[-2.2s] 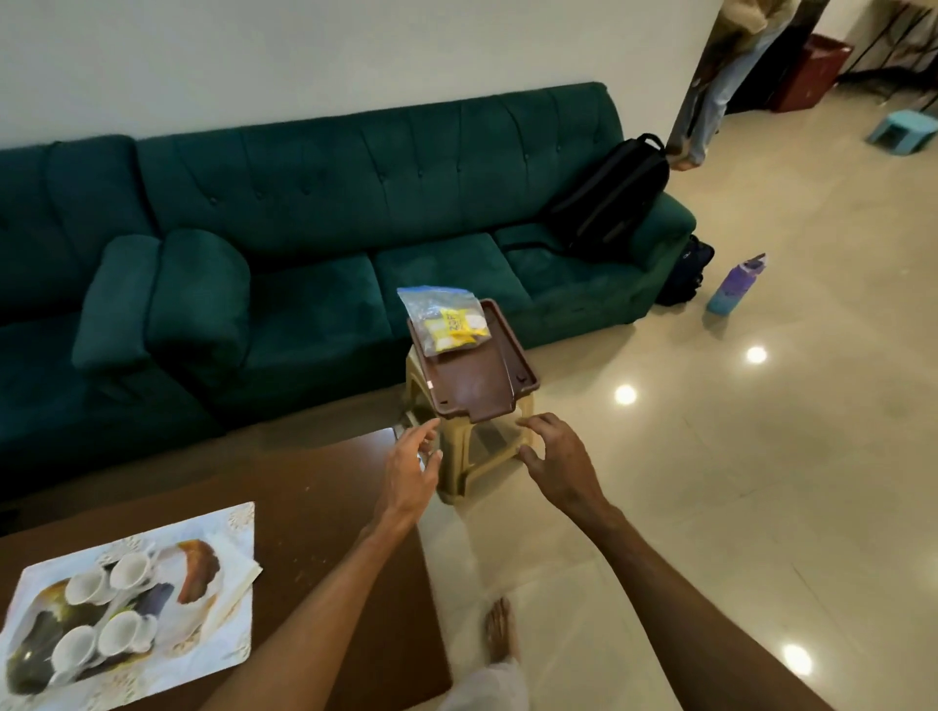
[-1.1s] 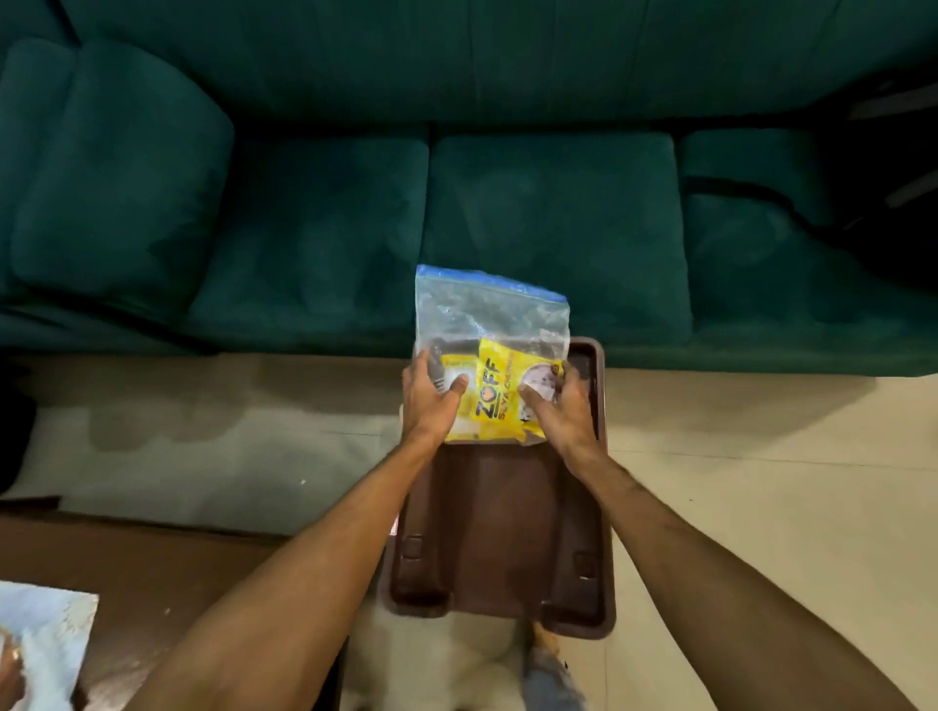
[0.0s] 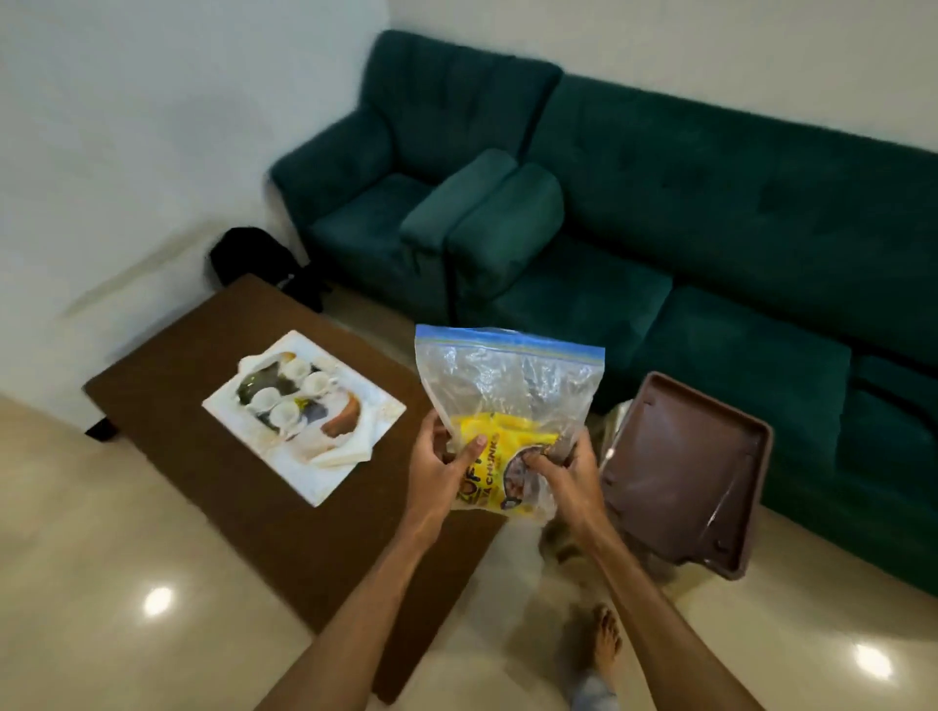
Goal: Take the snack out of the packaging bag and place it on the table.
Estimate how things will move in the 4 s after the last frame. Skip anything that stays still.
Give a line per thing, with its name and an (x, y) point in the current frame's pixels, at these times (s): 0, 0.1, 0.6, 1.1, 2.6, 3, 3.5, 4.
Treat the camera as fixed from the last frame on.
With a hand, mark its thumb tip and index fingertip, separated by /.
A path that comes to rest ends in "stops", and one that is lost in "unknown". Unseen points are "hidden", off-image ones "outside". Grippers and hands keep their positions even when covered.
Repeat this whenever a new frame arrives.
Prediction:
clear zip bag with blue seal: (507, 415) (424, 439) (131, 458) (182, 416) (148, 421) (143, 425) (142, 427) (133, 421)
yellow Zoff snack packet: (501, 465) (421, 491) (135, 510) (175, 439) (143, 436) (142, 443) (140, 448) (130, 442)
left hand: (487, 438)/(458, 411) (405, 459)/(388, 434) (123, 500)/(120, 489) (178, 462)/(173, 438) (186, 428)/(186, 425) (184, 428)/(185, 427) (182, 434)/(187, 431) (173, 424)/(169, 433)
right hand: (528, 458)/(547, 437) (457, 474)/(478, 437) (201, 469)/(225, 433) (225, 454)/(236, 438) (191, 421)/(195, 424) (196, 424)/(196, 431) (196, 432)/(195, 435) (185, 419)/(176, 425)

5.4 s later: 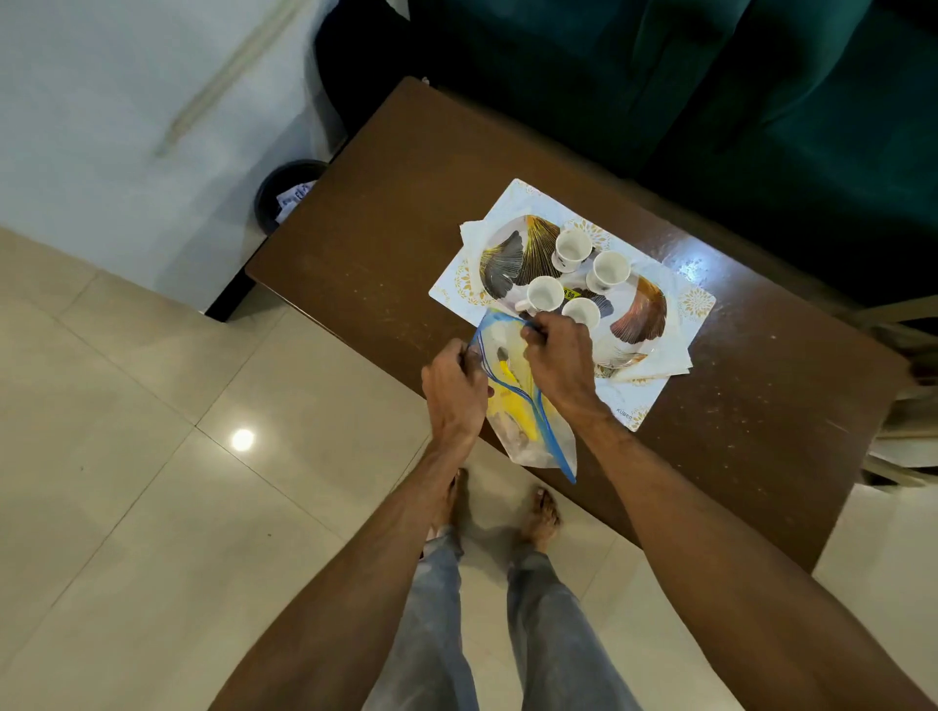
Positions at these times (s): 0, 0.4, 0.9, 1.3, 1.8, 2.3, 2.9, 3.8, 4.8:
clear zip bag with blue seal: (520, 393) (523, 383) (514, 362) (517, 360) (531, 355) (535, 358) (553, 365) (573, 369) (564, 367)
yellow Zoff snack packet: (514, 408) (524, 413) (526, 404) (511, 393) (510, 390) (515, 382) (682, 320) (657, 394) (672, 388)
yellow Zoff snack packet: hidden hidden (524, 355) (532, 361) hidden hidden (547, 378) (568, 378) (542, 364)
left hand: (466, 346)/(470, 371) (523, 359)/(507, 368) (480, 356)/(489, 373) (450, 358)/(468, 358) (466, 372)/(476, 354) (473, 366)/(482, 350) (504, 363)/(505, 350) (530, 365)/(528, 350) (511, 358)/(508, 357)
right hand: (530, 330)/(528, 331) (523, 358)/(524, 356) (559, 364)/(557, 357) (579, 379)/(580, 349) (500, 378)/(508, 352) (527, 366)/(521, 351) (720, 340)/(736, 337) (696, 407)/(715, 395) (551, 377)/(544, 363)

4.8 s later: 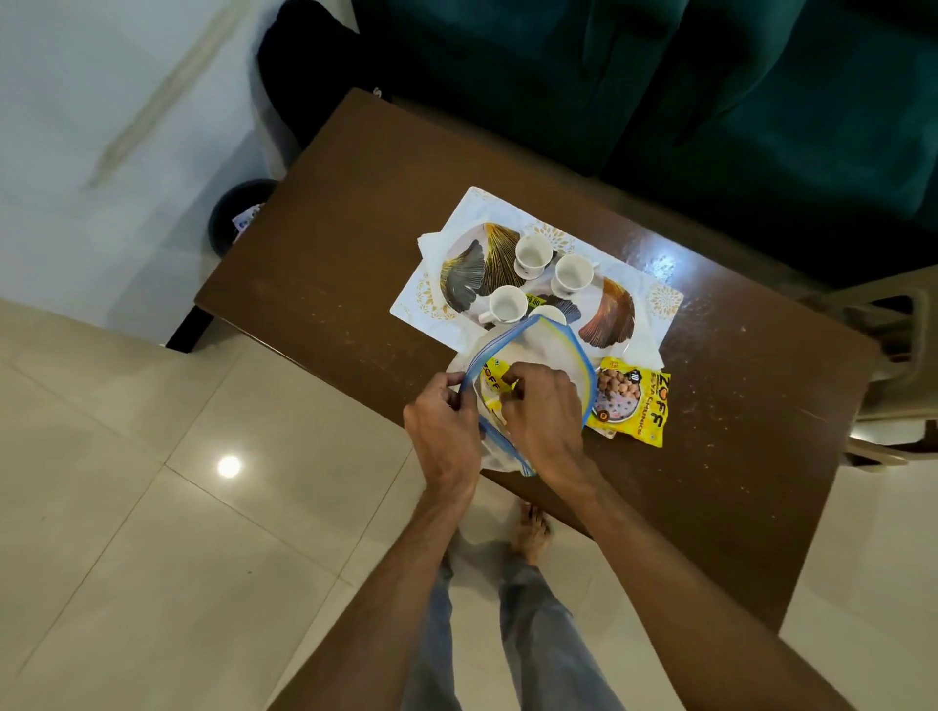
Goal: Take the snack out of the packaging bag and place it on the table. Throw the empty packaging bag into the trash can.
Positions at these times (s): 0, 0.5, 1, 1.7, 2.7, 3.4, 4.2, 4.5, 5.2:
clear zip bag with blue seal: (525, 384) (528, 391) (535, 396) (419, 358) outside (195, 168) (250, 226) stops
yellow Zoff snack packet: (498, 384) (678, 376) (633, 437) (633, 448) stops
left hand: (468, 379)/(466, 377) (470, 374)/(466, 374) (483, 383)/(483, 372) (276, 268)/(328, 269) outside (195, 195)/(187, 161) (245, 257)/(253, 229) (204, 216)/(207, 182) outside
right hand: (513, 395)/(506, 380) (699, 370)/(709, 349) (604, 438)/(614, 423) (494, 339)/(469, 335) outside (212, 190)/(205, 152) (256, 237)/(271, 237) (224, 208)/(234, 182) (44, 79)/(41, 3)

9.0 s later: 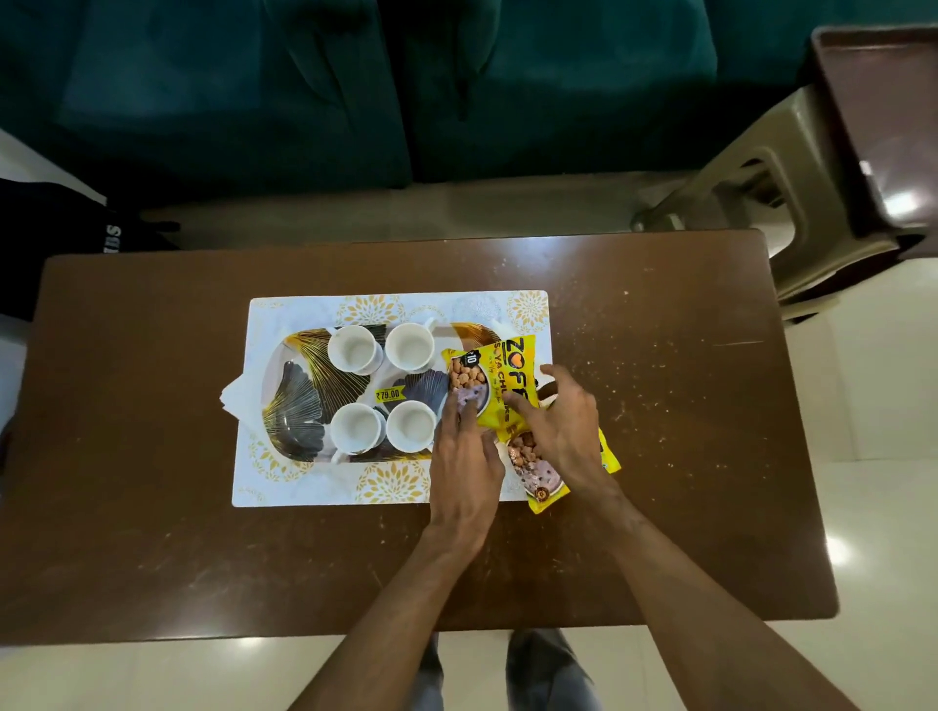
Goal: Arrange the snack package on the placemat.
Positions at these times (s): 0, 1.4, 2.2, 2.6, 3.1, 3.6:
yellow Zoff snack packet: (557, 463) (493, 487) (209, 394) (220, 385) (252, 401) (257, 396)
left hand: (486, 428)/(472, 394) (476, 503)/(463, 479) (202, 421)/(194, 393) (240, 408)/(232, 397) (252, 421)/(257, 420) (257, 412)/(247, 406)
right hand: (507, 391)/(540, 368) (523, 469)/(533, 443) (232, 399)/(248, 355) (252, 375)/(258, 311) (265, 423)/(268, 401) (291, 428)/(278, 406)

